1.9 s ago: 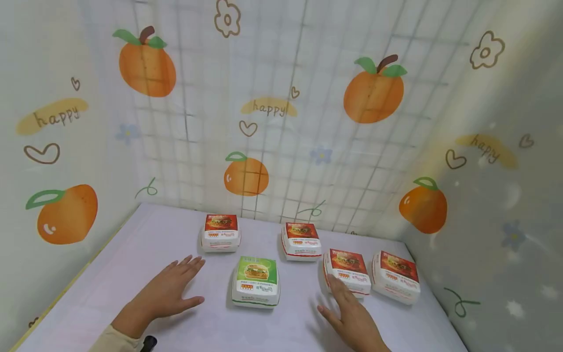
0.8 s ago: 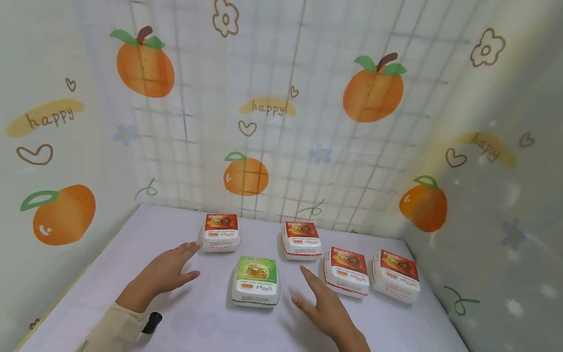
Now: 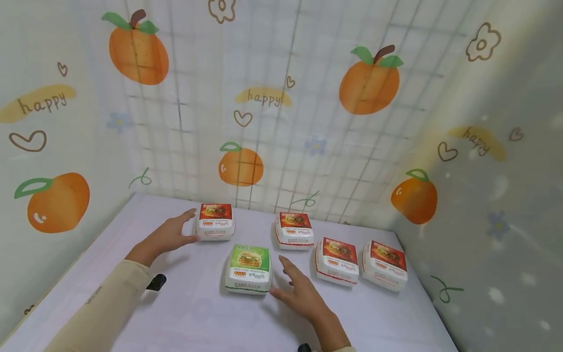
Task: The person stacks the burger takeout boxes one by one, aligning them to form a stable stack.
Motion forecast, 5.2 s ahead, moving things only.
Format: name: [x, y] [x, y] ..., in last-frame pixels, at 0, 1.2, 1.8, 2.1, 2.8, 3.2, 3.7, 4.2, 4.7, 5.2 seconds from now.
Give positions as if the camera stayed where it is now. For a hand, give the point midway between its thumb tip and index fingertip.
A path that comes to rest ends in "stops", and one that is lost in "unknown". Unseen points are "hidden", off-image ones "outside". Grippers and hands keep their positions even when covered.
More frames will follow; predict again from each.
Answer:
right hand: [292, 266] [282, 263] [278, 266] stops

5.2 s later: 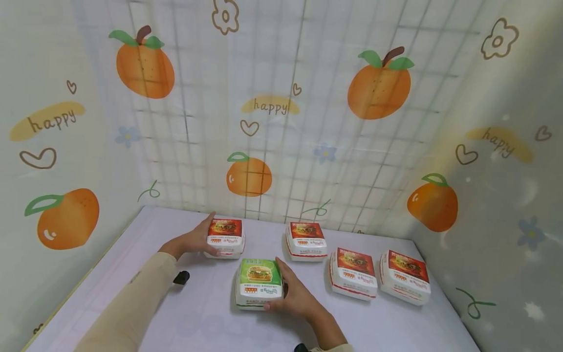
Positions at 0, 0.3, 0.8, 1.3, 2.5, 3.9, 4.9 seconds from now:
red and white burger box: [225, 238] [227, 239] [228, 240] [230, 234] [252, 249] [263, 261] [262, 270]
left hand: [239, 230] [241, 233] [241, 232] [240, 228] [262, 239] [271, 256] [269, 264]
right hand: [288, 274] [288, 275] [289, 274] [288, 275] [293, 278] [301, 264] [300, 273]

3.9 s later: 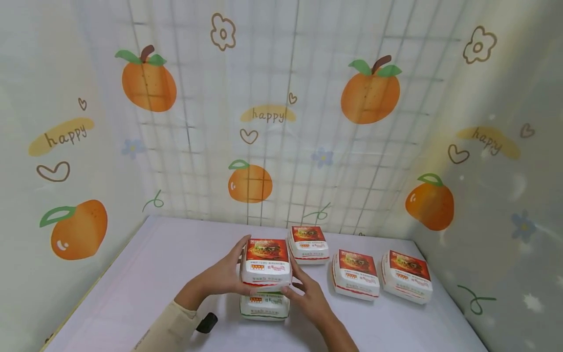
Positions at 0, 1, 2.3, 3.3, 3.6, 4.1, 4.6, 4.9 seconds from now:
red and white burger box: [266, 263] [265, 271] stops
left hand: [274, 258] [272, 266] [269, 269] [266, 269] stops
right hand: [303, 265] [303, 274] [306, 276] [310, 271] [321, 258] [333, 243] [326, 244] [326, 250]

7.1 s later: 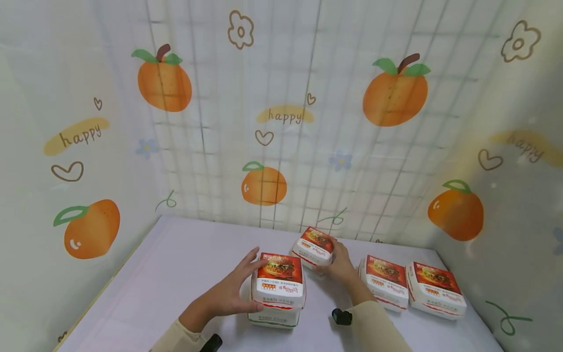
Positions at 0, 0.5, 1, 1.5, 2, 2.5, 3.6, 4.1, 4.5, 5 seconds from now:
red and white burger box: [315, 248] [318, 253] [321, 252] [326, 244] [324, 231] [319, 230] [299, 247] [291, 254] [287, 257] [286, 260]
right hand: [337, 247] [343, 249] [349, 248] [355, 241] [354, 231] [352, 230] [334, 243] [325, 250] [323, 252] [319, 257]

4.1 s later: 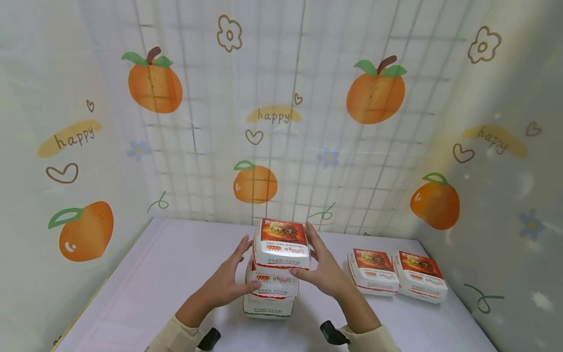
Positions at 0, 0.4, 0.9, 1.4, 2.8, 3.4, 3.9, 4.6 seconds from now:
red and white burger box: [282, 244] [279, 247] [278, 251] [276, 252] stops
right hand: [315, 241] [313, 243] [309, 247] [306, 251] [306, 254] stops

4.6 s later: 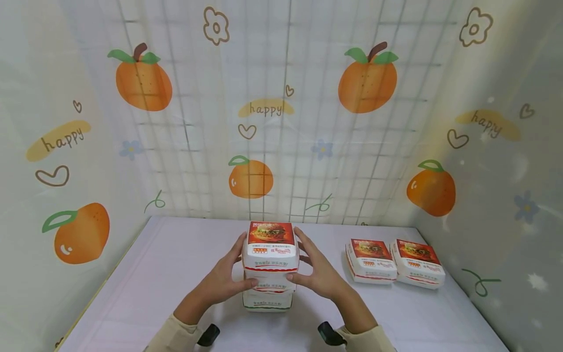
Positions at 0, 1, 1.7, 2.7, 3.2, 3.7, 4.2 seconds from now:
red and white burger box: [370, 260] [370, 260] [370, 260] [353, 260] [336, 266] stops
right hand: [306, 247] [323, 251] [361, 236] [370, 249] [357, 258] [363, 259] [357, 263]

